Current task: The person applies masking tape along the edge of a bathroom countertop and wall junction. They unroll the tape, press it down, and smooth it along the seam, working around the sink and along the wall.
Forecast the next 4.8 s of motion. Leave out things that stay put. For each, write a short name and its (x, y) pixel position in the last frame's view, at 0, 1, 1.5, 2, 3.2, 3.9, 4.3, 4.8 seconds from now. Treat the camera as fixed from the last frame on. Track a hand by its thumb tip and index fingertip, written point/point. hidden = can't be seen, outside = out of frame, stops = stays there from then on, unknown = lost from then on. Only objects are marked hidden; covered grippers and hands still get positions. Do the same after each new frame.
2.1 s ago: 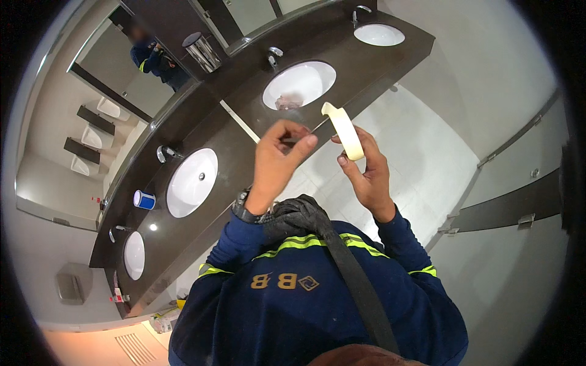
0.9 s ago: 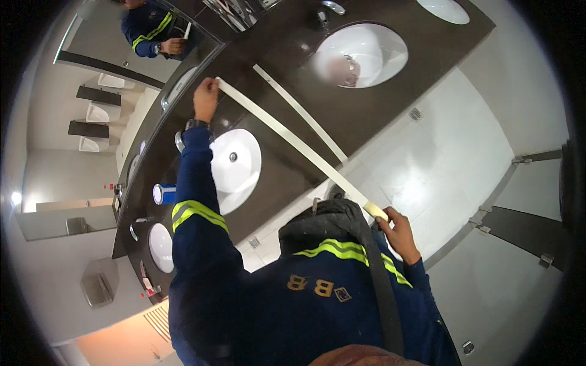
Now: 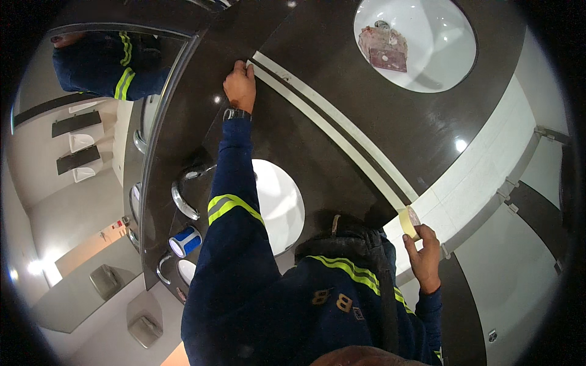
left hand: (251, 64)/(245, 68) (249, 64)/(242, 67) (250, 66)/(239, 65) (256, 79)/(253, 64) (260, 77)/(248, 63) (258, 78)/(247, 64) (259, 79)/(250, 65) (264, 80)/(253, 66)
right hand: (404, 238)/(413, 231) (404, 238)/(414, 230) (405, 237)/(414, 231) (405, 235)/(414, 229) (410, 220)/(412, 224) (411, 218)/(414, 222) stops

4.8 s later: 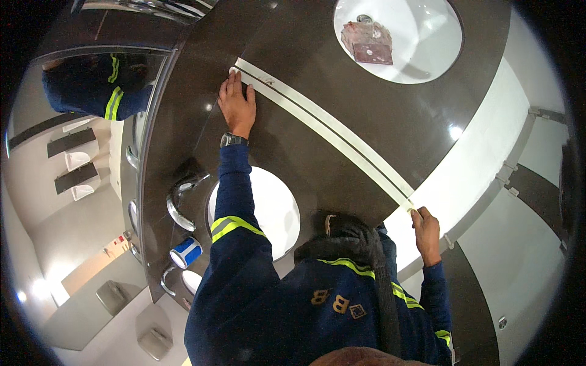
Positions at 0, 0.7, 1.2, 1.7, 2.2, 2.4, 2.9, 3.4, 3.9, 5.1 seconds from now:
roll of masking tape: (410, 207) (411, 207) (411, 208) (409, 208) (409, 206) (410, 206) (400, 196) (405, 200) (399, 193) (398, 192)
left hand: (250, 86)/(238, 73) (254, 86)/(245, 70) (257, 81)/(244, 61) (263, 87)/(250, 67) (344, 162)/(332, 125) (376, 190)/(364, 150) (376, 200)/(370, 164) (375, 197)/(382, 174) (385, 191)/(378, 178) (388, 185)/(382, 183)
right hand: (413, 210)/(415, 218) (413, 209)/(414, 216) (413, 209)/(414, 216) (412, 209)/(413, 216) (409, 207)/(411, 206) (408, 208)/(410, 201) (402, 202)/(396, 183) (406, 204)/(402, 188) (399, 197)/(394, 182) (397, 195)/(395, 179)

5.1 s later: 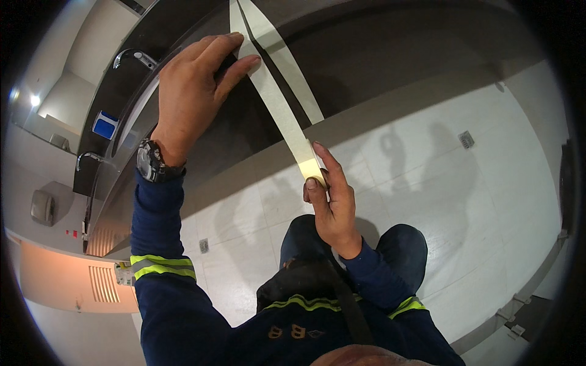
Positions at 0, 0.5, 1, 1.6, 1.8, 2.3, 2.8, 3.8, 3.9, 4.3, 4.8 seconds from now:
roll of masking tape: (314, 176) (316, 178) (316, 160) (308, 155) (310, 151) (310, 148) (315, 145) stops
left hand: (255, 62)/(239, 43) (258, 57)/(249, 38) (249, 55)/(247, 34) (242, 53)/(238, 32) (239, 51)/(233, 31) (236, 52)/(231, 32) (243, 55)/(238, 33) (260, 68)/(239, 30) stops
right hand: (308, 179)/(317, 143) (308, 185)/(318, 147) (312, 163)/(317, 139) (302, 149)/(300, 135) (304, 145)/(300, 140) (298, 137)/(296, 143) (304, 136)/(303, 141) (303, 136)/(302, 143) (304, 135)/(303, 143) (303, 133)/(303, 141) (303, 131)/(303, 139)

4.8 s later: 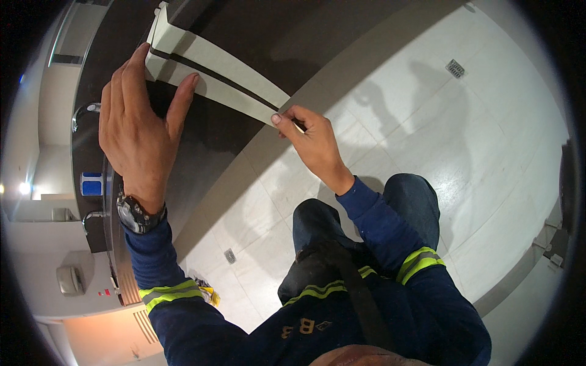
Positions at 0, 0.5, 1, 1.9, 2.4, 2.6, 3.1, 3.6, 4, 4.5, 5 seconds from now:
roll of masking tape: (293, 124) (296, 125) (293, 129) (290, 132) (291, 134) (287, 139) (284, 149) (297, 150) (316, 163) (402, 276) hidden
left hand: (194, 78)/(147, 49) (203, 81)/(154, 45) (181, 69)/(155, 46) (261, 147)/(278, 113) (261, 145)/(280, 117) (257, 145)/(277, 116) (262, 136)/(243, 106) (258, 129)/(255, 96) (281, 157)/(267, 119) (374, 274)/(368, 197) unknown
right hand: (273, 118)/(279, 126) (276, 117)/(285, 128) (279, 116)/(288, 130) (281, 116)/(280, 120) (281, 117)/(276, 119) (278, 116)/(271, 120) (277, 132)/(273, 134) (292, 133)/(286, 133) (309, 156)/(308, 152) (394, 277)/(413, 171) unknown

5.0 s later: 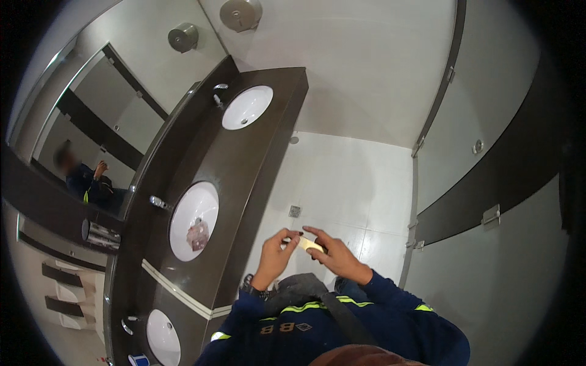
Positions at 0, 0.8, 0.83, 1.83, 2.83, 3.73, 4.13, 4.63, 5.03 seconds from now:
roll of masking tape: (313, 248) (380, 88) (378, 85) (323, 69) (320, 71) stops
left hand: (299, 238)/(298, 237) (233, 66)/(231, 70) (234, 66)/(232, 70) (236, 84)/(232, 85) (240, 83)/(237, 83) (241, 85)/(240, 84) (240, 92)/(239, 91) stops
right hand: (309, 251)/(306, 227) (380, 90)/(377, 85) (379, 87)/(376, 82) (324, 71)/(322, 68) (321, 72)/(320, 70) stops

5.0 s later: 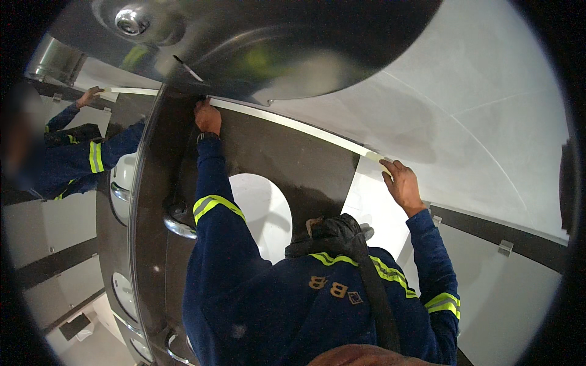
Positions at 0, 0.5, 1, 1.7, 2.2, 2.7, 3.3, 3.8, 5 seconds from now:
roll of masking tape: (383, 163) (378, 158) (374, 157) (374, 158) (375, 158) (372, 155) stops
right hand: (385, 175)/(383, 161) (382, 172)/(380, 159) (379, 171)/(377, 158) (380, 172)/(378, 159) (380, 171)/(378, 158) (377, 169)/(376, 157) (373, 163)/(370, 151) stops

